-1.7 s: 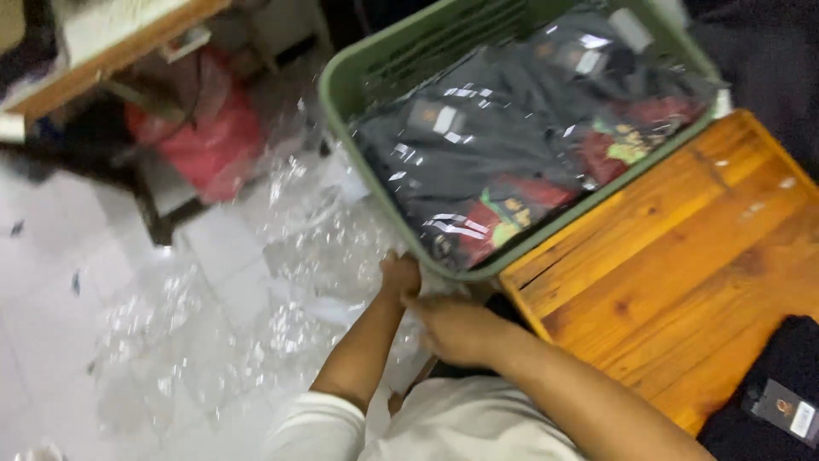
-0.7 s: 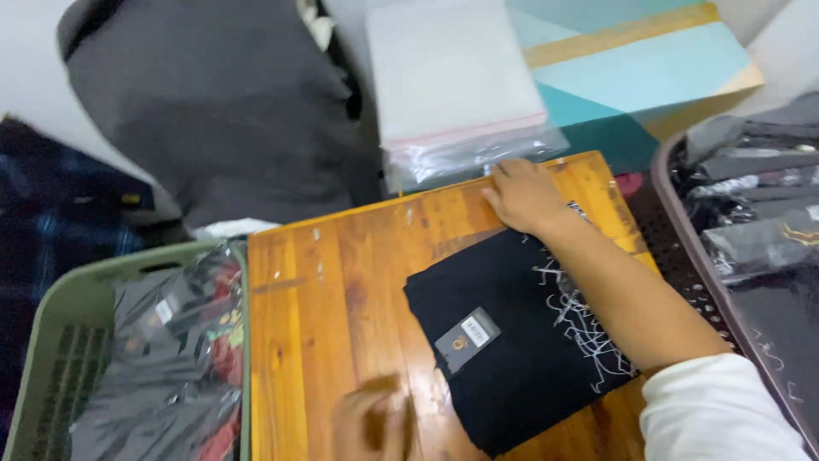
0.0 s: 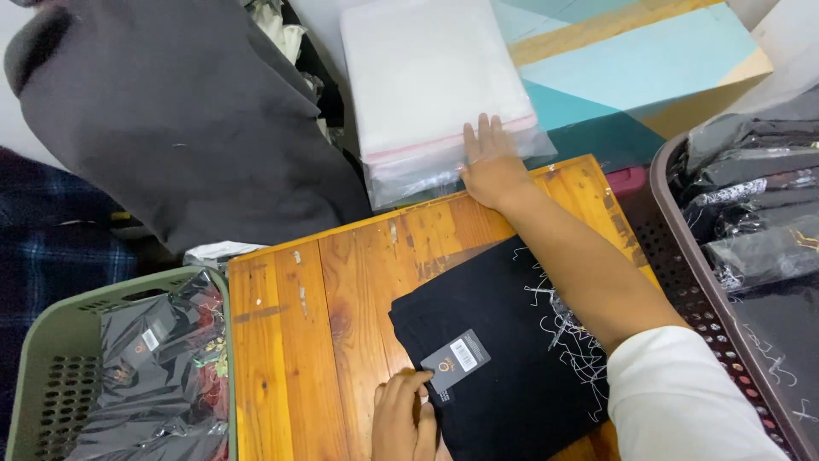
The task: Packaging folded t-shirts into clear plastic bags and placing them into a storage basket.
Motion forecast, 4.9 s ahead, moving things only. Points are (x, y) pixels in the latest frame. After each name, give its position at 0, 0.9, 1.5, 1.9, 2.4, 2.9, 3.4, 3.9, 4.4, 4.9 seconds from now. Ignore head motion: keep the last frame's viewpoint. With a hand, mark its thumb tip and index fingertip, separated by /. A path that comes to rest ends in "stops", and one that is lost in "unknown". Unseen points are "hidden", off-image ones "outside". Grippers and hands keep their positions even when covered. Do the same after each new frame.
clear plastic bag: hidden hidden (471, 233) (483, 250) (485, 292) (396, 392) (374, 409) (385, 410) (390, 411) (389, 395)
clear plastic bag: hidden hidden hidden hidden hidden (478, 249) (487, 270) (478, 218) (368, 106) (419, 73)
left hand: (430, 397)/(431, 375) (439, 390)/(433, 368) (416, 384)/(406, 359) (466, 316)/(456, 291) (424, 379)/(430, 341) outside/(311, 451) outside outside/(273, 453) outside/(277, 454) outside/(279, 448)
right hand: (462, 163)/(467, 125) (492, 162)/(484, 166) (475, 309)/(488, 322) (505, 336)/(501, 332) (538, 318)/(570, 271) (544, 219)/(532, 205) (502, 260)/(501, 214) (508, 255)/(495, 231) (458, 192)/(429, 169) (422, 126)/(430, 103)

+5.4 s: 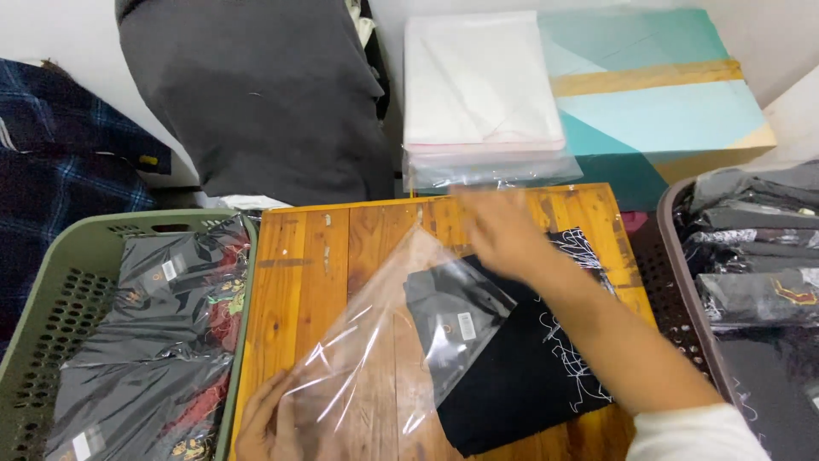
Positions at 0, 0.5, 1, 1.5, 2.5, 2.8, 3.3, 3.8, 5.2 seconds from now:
black t-shirt with red-eyed mask print: (522, 339) (522, 339) (522, 339) (522, 339) (522, 339) (522, 339) (522, 339) (552, 372) (566, 388)
clear plastic bag: (390, 346) (359, 327) (368, 359) (363, 374) (397, 345) (387, 319) (343, 305) (326, 308) (354, 304)
left hand: (289, 395)/(294, 375) (243, 403)/(243, 381) (315, 454)/(309, 441) outside/(379, 418) (344, 334)/(298, 298) (301, 323)/(258, 294) (389, 380)/(382, 331) (409, 365)/(370, 317) (464, 362)/(459, 333)
right hand: (474, 225)/(452, 197) (463, 377)/(455, 376) (385, 369)/(385, 334) (411, 376)/(427, 328) (484, 302)/(474, 284) (473, 287)/(466, 267) (470, 285)/(472, 248) (548, 303)/(583, 293) (592, 328)/(589, 298)

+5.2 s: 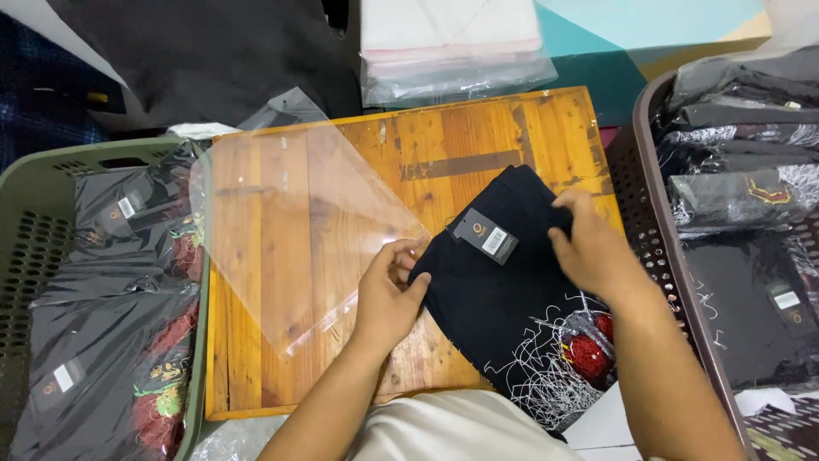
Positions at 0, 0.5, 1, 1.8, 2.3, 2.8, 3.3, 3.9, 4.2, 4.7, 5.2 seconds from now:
black t-shirt with red-eyed mask print: (525, 295) (528, 309) (533, 290) (492, 306) (472, 293) (463, 285) (410, 295) (425, 277) (431, 276) (424, 271) (447, 278)
clear plastic bag: (307, 220) (307, 220) (303, 219) (321, 203) (369, 180) (386, 174) (390, 182) (392, 181) (382, 188) (370, 168) (433, 160)
left hand: (425, 277)/(420, 248) (440, 244)/(445, 229) (375, 295)/(374, 277) (366, 238)/(371, 233) (380, 228)/(383, 221) (402, 232)/(405, 229) (403, 231)/(406, 230) (354, 200)/(322, 159) (290, 194)/(247, 175) (359, 237)/(331, 235) (394, 226)/(374, 193)
right hand: (556, 239)/(554, 208) (455, 303)/(480, 273) (500, 265)/(509, 260) (463, 305)/(460, 288) (425, 275)/(426, 264) (416, 238)/(423, 231) (395, 258)/(399, 226) (486, 202)/(500, 218) (431, 162)/(463, 156) (433, 192)/(457, 174) (468, 211)/(491, 195)

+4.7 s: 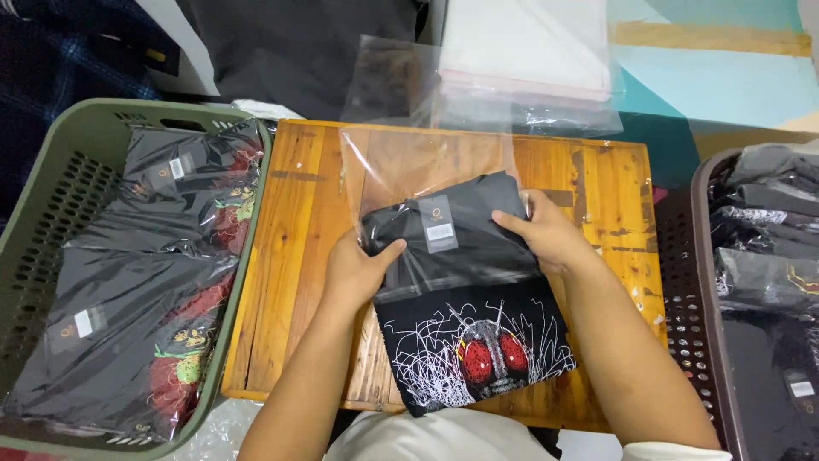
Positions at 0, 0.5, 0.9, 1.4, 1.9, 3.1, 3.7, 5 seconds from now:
black t-shirt with red-eyed mask print: (463, 289) (488, 301) (489, 301) (496, 311) (482, 271) (467, 230) (467, 232) (465, 213)
clear plastic bag: (435, 179) (502, 185) (498, 202) (496, 269) (486, 241) (467, 227) (467, 234) (465, 215)
left hand: (409, 243)/(377, 235) (449, 240)/(430, 204) (440, 246)/(436, 228) (412, 313)/(420, 286) (416, 280)/(407, 243) (414, 336)/(371, 278) (413, 316)/(367, 269) (424, 306)/(388, 252)
right hand: (492, 215)/(512, 202) (526, 240)/(544, 228) (543, 264)/(545, 236) (573, 333)/(560, 294) (562, 285)/(546, 283) (501, 363)/(551, 265) (517, 319)/(544, 273) (463, 311)/(461, 273)

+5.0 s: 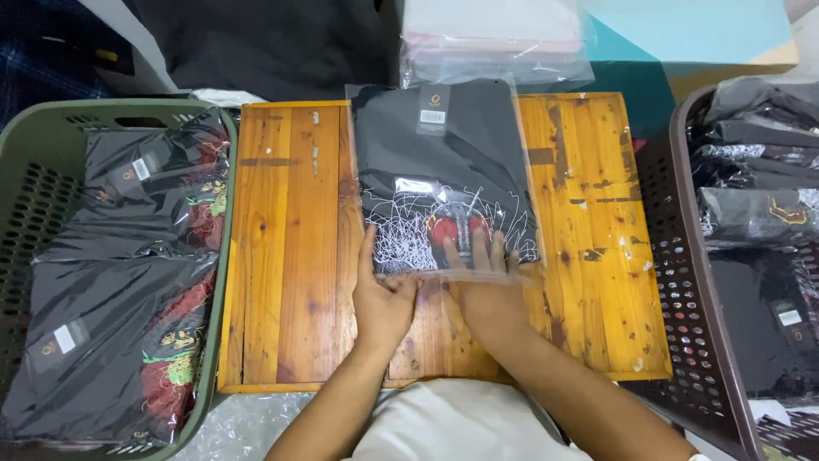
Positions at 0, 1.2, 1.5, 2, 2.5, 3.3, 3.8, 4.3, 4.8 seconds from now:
black t-shirt with red-eyed mask print: (444, 179) (445, 178) (442, 175) (451, 178) (446, 195) (456, 261) (440, 231) (451, 211) (454, 190)
clear plastic bag: (444, 182) (445, 186) (442, 185) (454, 187) (446, 195) (456, 248) (440, 222) (451, 201) (452, 174)
left hand: (413, 279)/(370, 229) (378, 311)/(368, 258) (367, 270)/(366, 240) (366, 279)/(376, 253) (352, 249)/(366, 256) (344, 173)/(357, 182) (349, 144)/(363, 150) (398, 160)/(371, 161) (361, 117)/(317, 141)
right hand: (453, 280)/(448, 243) (540, 297)/(540, 286) (532, 245)/(537, 227) (555, 262)/(543, 232) (548, 240)/(553, 238) (551, 194)/(533, 192) (515, 230)/(525, 220) (528, 262)/(544, 198) (519, 280)/(515, 244)

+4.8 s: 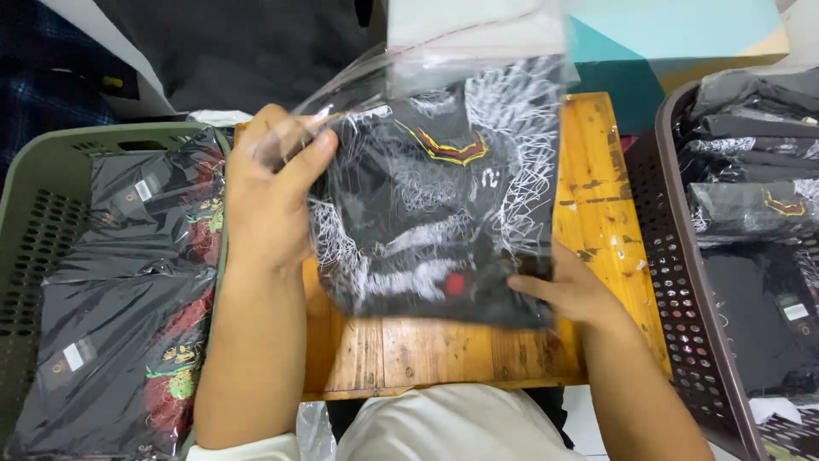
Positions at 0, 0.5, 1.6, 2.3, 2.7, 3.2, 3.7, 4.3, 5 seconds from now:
black t-shirt with red-eyed mask print: (435, 199) (446, 270) (450, 275) (452, 279) (454, 277) (447, 276) stops
clear plastic bag: (433, 183) (446, 261) (450, 266) (452, 270) (454, 268) (444, 266) stops
left hand: (334, 134)/(294, 158) (360, 158)/(330, 133) (387, 182)/(390, 156) (351, 191)/(349, 188) (348, 174)/(346, 169) (347, 173)/(350, 162) (356, 177)/(353, 162) stops
right hand: (512, 284)/(507, 248) (520, 286)/(536, 293) (517, 160)/(516, 164) (518, 161)/(520, 158) (516, 152)/(520, 139) (358, 172)/(355, 162) (356, 165)/(356, 161) (363, 159)/(364, 157) (356, 166)/(361, 160)

